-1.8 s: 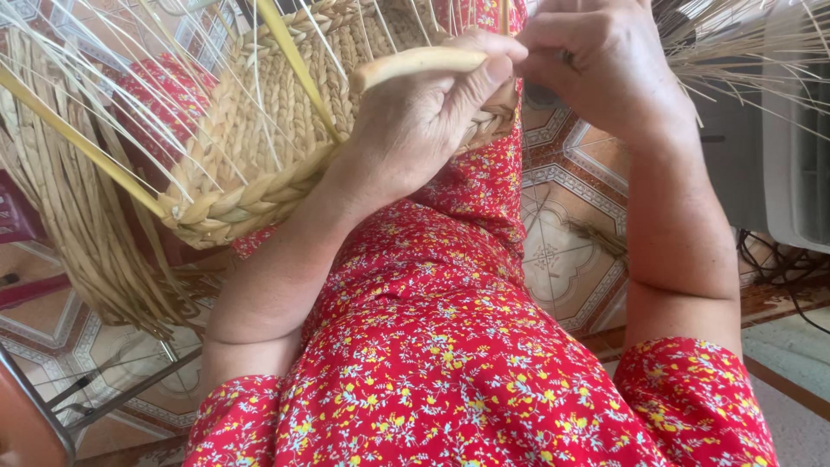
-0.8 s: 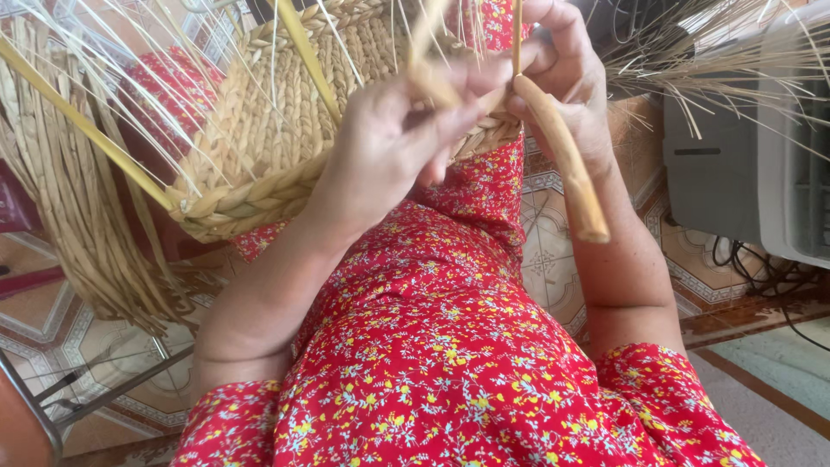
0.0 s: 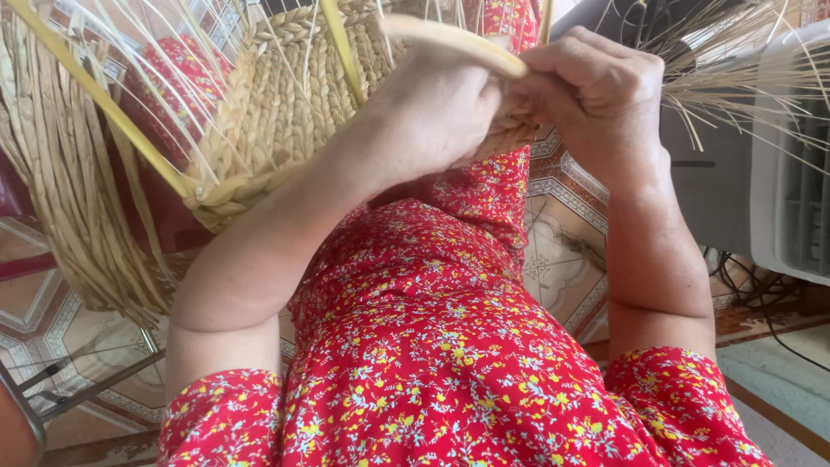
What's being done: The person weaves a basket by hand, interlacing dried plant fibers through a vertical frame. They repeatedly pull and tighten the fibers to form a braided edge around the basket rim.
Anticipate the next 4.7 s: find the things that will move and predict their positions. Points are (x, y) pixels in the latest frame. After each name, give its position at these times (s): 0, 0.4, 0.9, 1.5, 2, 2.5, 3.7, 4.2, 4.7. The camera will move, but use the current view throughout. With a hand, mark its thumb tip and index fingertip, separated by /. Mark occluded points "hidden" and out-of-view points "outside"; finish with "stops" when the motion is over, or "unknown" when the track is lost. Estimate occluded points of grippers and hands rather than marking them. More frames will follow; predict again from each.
woven basket with upright frame: (337, 101) (353, 102) (347, 99) (340, 94) (340, 93) (363, 78) (326, 81) (335, 85) (312, 89)
short thick dried fiber strand: (454, 42) (454, 95) (455, 68) (457, 33) (420, 35) (438, 169) (419, 102) (423, 111) (440, 43)
dried fiber strand: (454, 195) (466, 237) (457, 180) (446, 109) (309, 155) (182, 199) (408, 159) (176, 222) (189, 238)
left hand: (501, 79)/(504, 85) (522, 126)/(524, 119) (449, 144)/(446, 104) (500, 135)/(464, 120) (493, 124)/(493, 101) (421, 150)/(395, 128) (407, 99)/(402, 86) (368, 139)/(378, 114) (442, 72)/(433, 78)
right hand: (516, 74)/(524, 65) (517, 69)/(512, 58) (514, 61)/(534, 64) (506, 78)/(516, 75) (497, 82)/(494, 75) (490, 83)/(500, 80) (472, 96)/(465, 85) (464, 94)/(460, 75) (458, 82)/(467, 82)

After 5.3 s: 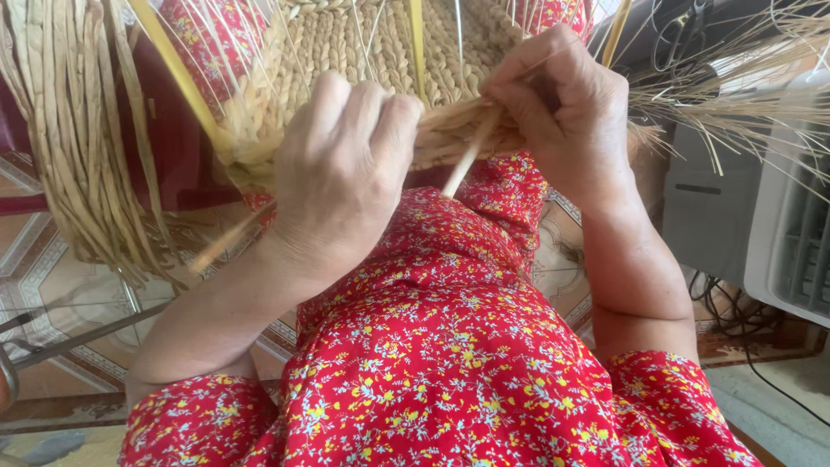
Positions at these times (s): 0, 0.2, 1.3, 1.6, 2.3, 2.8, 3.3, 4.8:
woven basket with upright frame: (396, 65) (402, 63) (346, 60) (377, 61) (389, 74) (440, 62) (366, 59) (408, 55)
short thick dried fiber strand: (469, 156) (469, 159) (508, 53) hidden hidden hidden hidden hidden
dried fiber strand: (246, 227) (215, 197) (227, 193) (250, 225) (333, 185) (333, 185) (333, 185) hidden
long dried fiber strand: (140, 130) (140, 130) (140, 130) (140, 130) (147, 107) (149, 100) (163, 110) (248, 179)
left hand: (405, 112)/(409, 92) (422, 135)/(414, 109) (466, 62)/(450, 59) (467, 121)/(462, 113) (170, 124)/(170, 125) (155, 124)/(134, 123) (122, 197)/(144, 185) (482, 118)/(464, 105)
right hand: (498, 88)/(509, 89) (494, 79)/(503, 80) (492, 75)/(503, 71) (475, 81)/(479, 67) (630, 71)/(616, 56) (712, 101)/(694, 93) (480, 178)/(476, 115) (503, 118)/(523, 114)

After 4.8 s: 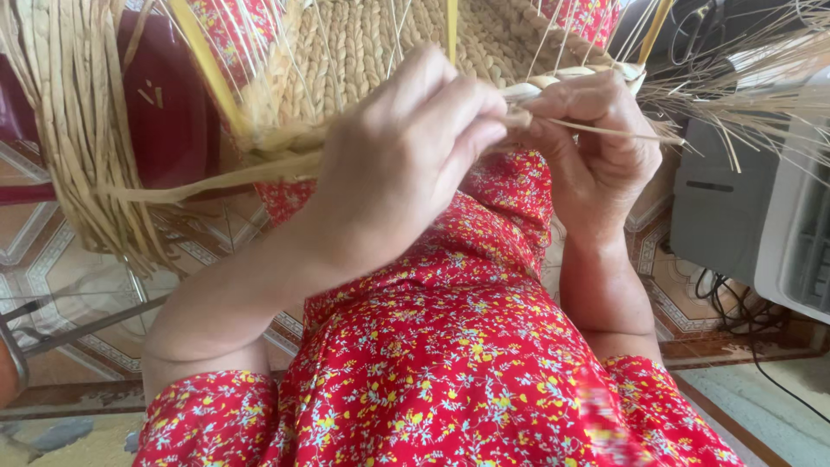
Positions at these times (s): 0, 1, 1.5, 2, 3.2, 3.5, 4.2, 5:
woven basket with upright frame: (428, 52) (412, 59) (423, 63) (432, 61) (406, 49) (417, 44) (429, 61) (413, 46)
dried fiber strand: hidden hidden (461, 34) hidden (262, 131) (225, 124) (239, 128) hidden
long dried fiber strand: (259, 175) (224, 204) (364, 160) (198, 214) (197, 171) (197, 159) (435, 19) (162, 209)
left hand: (506, 121)/(490, 108) (442, 116)/(449, 100) (380, 40)/(416, 38) (448, 26)/outside (450, 171)/(433, 62) (409, 107)/(408, 101) (417, 38)/(421, 58) (381, 151)/(357, 98)
right hand: (523, 121)/(544, 117) (519, 41)/(523, 48) (475, 71)/(481, 66) (462, 79)/(462, 83) (490, 80)/(491, 42) (448, 120)/(434, 68) (467, 76)/(474, 61) (438, 77)/(442, 68)

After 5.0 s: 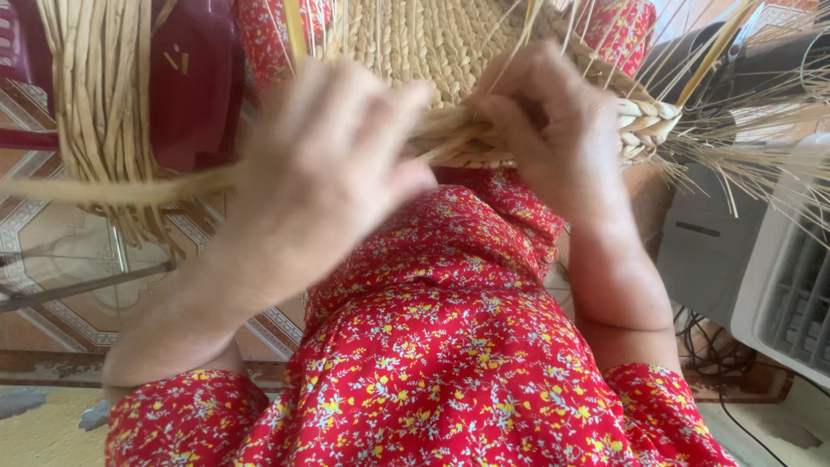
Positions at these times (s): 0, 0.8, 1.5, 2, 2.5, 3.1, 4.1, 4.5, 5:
woven basket with upright frame: (460, 58) (487, 69) (461, 67) (467, 66) (473, 60) (473, 60) (483, 61) (478, 58) (464, 53)
dried fiber strand: hidden (524, 41) (429, 84) (367, 112) (367, 112) (367, 112) (367, 112) (367, 112) (336, 78)
long dried fiber strand: (195, 185) (204, 165) (373, 180) (365, 191) (365, 191) (365, 191) (365, 191) (302, 199) (213, 211)
long dried fiber strand: hidden hidden hidden hidden (168, 44) (224, 166) (259, 141) (251, 162) (251, 143)
left hand: (422, 156)/(412, 102) (472, 80)/(454, 92) (319, 121)/(314, 112) (98, 88)/(80, 86) (108, 92)/(124, 94) (426, 200)/(423, 153) (454, 110)/(446, 87) (449, 94)/(440, 93) (404, 128)/(421, 105)
right hand: (485, 91)/(492, 84) (491, 91)/(503, 89) (490, 111)/(494, 87) (600, 124)/(597, 131) (532, 146)/(551, 57) (441, 176)/(458, 157) (490, 113)/(503, 112) (490, 109)/(492, 106) (488, 63)/(497, 64)

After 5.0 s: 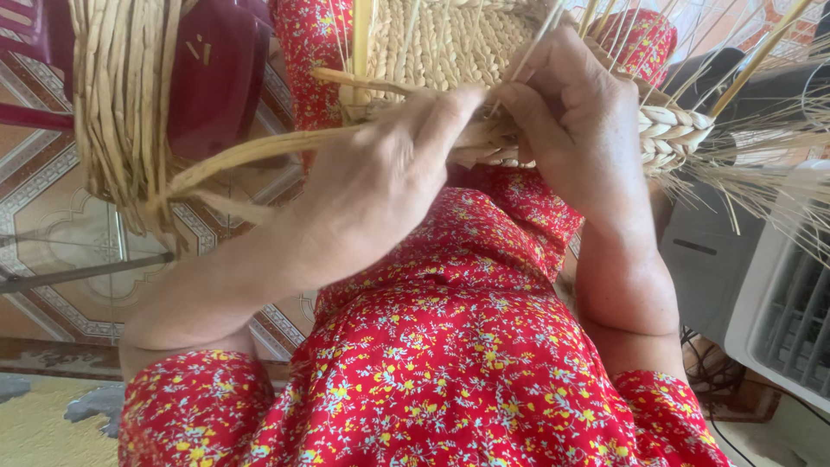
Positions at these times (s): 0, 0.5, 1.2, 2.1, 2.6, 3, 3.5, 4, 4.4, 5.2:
woven basket with upright frame: (493, 67) (510, 66) (508, 67) (507, 68) (507, 71) (509, 74) (508, 75) (501, 67) (512, 79) (494, 76)
dried fiber strand: (370, 84) hidden hidden (418, 29) (462, 28) (394, 48) hidden hidden hidden hidden
long dried fiber strand: (233, 208) (392, 40) (246, 21) (234, 15) (373, 16) (209, 68) (277, 97) (333, 121) (424, 35) (196, 140)
long dried fiber strand: (279, 143) (201, 196) (419, 145) (203, 87) (230, 86) (219, 191) (415, 134) (235, 29) (360, 133) (342, 144)
left hand: (429, 137)/(449, 115) (453, 112)/(424, 104) (419, 111)/(404, 100) (420, 111)/(404, 99) (438, 82)/(441, 93) (393, 129)/(415, 94) (389, 157)/(384, 99) (350, 143)/(335, 112) (373, 55)/(385, 82) (362, 113)/(353, 106)
right hand: (517, 79)/(527, 80) (464, 104)/(479, 90) (474, 95)/(460, 87) (442, 99)/(451, 90) (462, 86)/(482, 84) (430, 99)/(435, 85) (449, 77)/(457, 63) (402, 104)/(413, 90) (434, 73)/(430, 64) (401, 95)/(402, 70)

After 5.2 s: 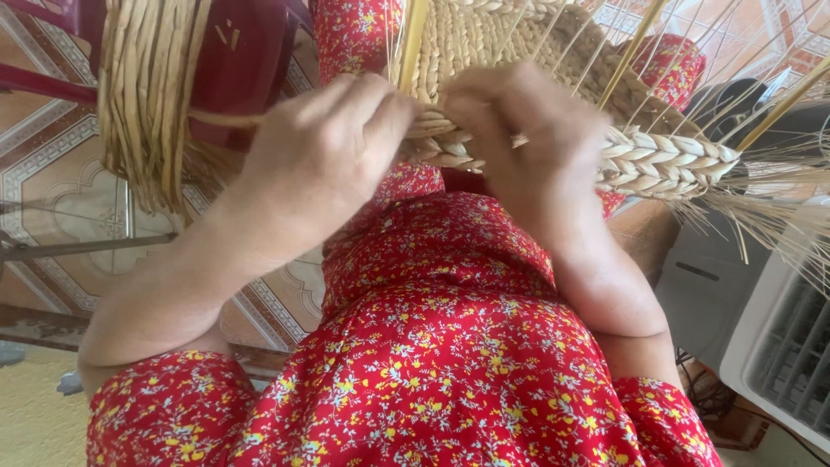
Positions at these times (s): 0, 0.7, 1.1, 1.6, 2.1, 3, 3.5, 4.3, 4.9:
woven basket with upright frame: (545, 84) (548, 87) (541, 83) (538, 89) (539, 86) (561, 93) (577, 93) (500, 125) (492, 128)
long dried fiber strand: (233, 119) (427, 25) (394, 11) (334, 61) (255, 67) (377, 99) (726, 95) (584, 103) (532, 137)
long dried fiber strand: (381, 137) (364, 145) (353, 151) (355, 157) (343, 165) (418, 239) (448, 269) (537, 268) (533, 264)
left hand: (404, 108)/(397, 101) (396, 47)/(423, 42) (378, 49)/(388, 54) (316, 28)/(324, 19) outside/(231, 24) (408, 95)/(402, 86) unknown
right hand: (449, 93)/(455, 69) (439, 62)/(453, 55) (425, 79)/(426, 62) (427, 90)/(419, 48) (428, 99)/(417, 29) (404, 88)/(433, 35) (801, 137)/(826, 111) (658, 154)/(679, 125) (635, 167)/(647, 142)

